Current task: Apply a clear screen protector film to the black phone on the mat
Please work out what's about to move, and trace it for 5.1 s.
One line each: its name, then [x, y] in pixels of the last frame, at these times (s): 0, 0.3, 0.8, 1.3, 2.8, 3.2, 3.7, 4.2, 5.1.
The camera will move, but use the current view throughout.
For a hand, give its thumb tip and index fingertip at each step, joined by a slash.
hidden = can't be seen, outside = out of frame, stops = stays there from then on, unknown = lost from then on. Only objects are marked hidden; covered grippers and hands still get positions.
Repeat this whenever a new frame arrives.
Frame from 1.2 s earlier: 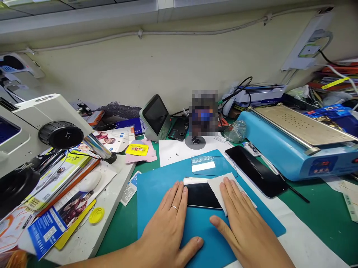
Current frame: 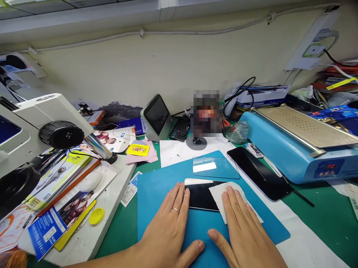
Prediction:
white cleaning wipe: [228, 198] [222, 191] [223, 192] [224, 190] [227, 189] [226, 191] [225, 195] [225, 199] [213, 191]
right hand: [206, 230]/[225, 192] [204, 220]/[219, 185] [206, 220]/[221, 185] [207, 217]/[222, 183] [210, 216]/[225, 182] [209, 222]/[221, 186] [211, 220]/[218, 189] [209, 222]/[215, 191] [185, 221]/[198, 185]

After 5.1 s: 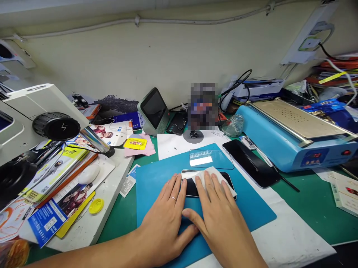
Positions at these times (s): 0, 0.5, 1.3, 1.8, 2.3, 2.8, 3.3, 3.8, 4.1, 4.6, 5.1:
white cleaning wipe: [209, 179] [199, 181] [198, 176] [221, 174] [226, 188] [213, 183] [229, 189] [230, 189] [236, 192] [236, 189] [195, 177]
left hand: [197, 223]/[190, 180] [189, 222]/[188, 178] [200, 231]/[184, 178] [200, 235]/[185, 178] [199, 241]/[184, 177] [199, 244]/[185, 180] [202, 243]/[187, 181] [202, 239]/[189, 181] unknown
right hand: [183, 207]/[195, 175] [176, 218]/[181, 179] [179, 214]/[183, 175] [198, 196]/[204, 169] [209, 218]/[210, 184] [195, 206]/[196, 177] [209, 216]/[209, 182] [206, 218]/[215, 185] [200, 214]/[223, 182] [204, 213]/[226, 180] [175, 226]/[179, 176]

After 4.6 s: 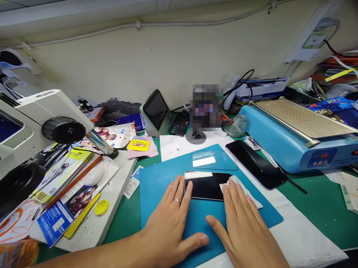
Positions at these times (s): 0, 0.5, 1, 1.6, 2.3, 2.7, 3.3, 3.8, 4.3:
white cleaning wipe: [239, 191] [198, 178] [213, 193] [199, 179] [229, 183] [202, 187] [197, 174] [195, 166] [182, 163]
left hand: [206, 239]/[193, 183] [207, 241]/[190, 180] [210, 257]/[188, 180] [204, 244]/[185, 178] [205, 235]/[187, 180] [204, 233]/[186, 179] [205, 239]/[188, 179] [204, 235]/[188, 180] [204, 234]/[192, 182]
right hand: [207, 215]/[229, 182] [179, 228]/[182, 178] [203, 244]/[203, 194] [180, 219]/[184, 177] [208, 210]/[211, 175] [193, 221]/[188, 187] [196, 197]/[182, 177] [207, 174]/[188, 164] [220, 166]/[213, 146]

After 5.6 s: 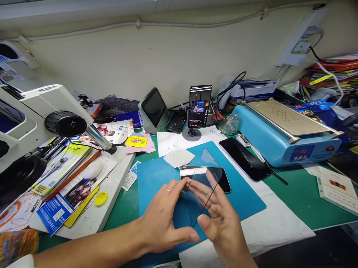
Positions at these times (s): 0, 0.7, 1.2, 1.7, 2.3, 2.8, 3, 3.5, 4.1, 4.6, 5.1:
clear screen protector: [202, 188] [223, 205] [211, 183] [209, 181] [209, 182] stops
left hand: [202, 239]/[191, 178] [198, 222]/[197, 185] [193, 209]/[184, 170] [195, 210]/[182, 167] [197, 216]/[185, 169] [193, 213]/[186, 172] [193, 212]/[187, 173] [194, 214]/[187, 171] [193, 213]/[184, 169] stops
right hand: [199, 211]/[207, 171] [230, 216]/[219, 178] [219, 193]/[212, 173] [217, 189]/[210, 172] [219, 192]/[213, 174] [220, 192]/[214, 174] [219, 191]/[213, 174] [215, 193]/[211, 174] [215, 193]/[208, 176] stops

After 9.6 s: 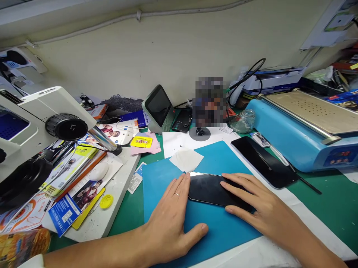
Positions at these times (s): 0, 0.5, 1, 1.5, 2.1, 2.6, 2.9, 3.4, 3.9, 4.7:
left hand: [203, 224]/[192, 175] [203, 225]/[194, 176] [202, 224]/[194, 176] [202, 229]/[209, 192] [202, 228]/[216, 201] stops
right hand: [227, 203]/[219, 182] [227, 203]/[219, 182] [227, 203]/[220, 183] [226, 203]/[219, 182] [226, 203]/[219, 182] [226, 203]/[219, 183] [227, 204]/[220, 183] [228, 203]/[219, 184] [228, 204]/[220, 182] [235, 203]/[229, 171]

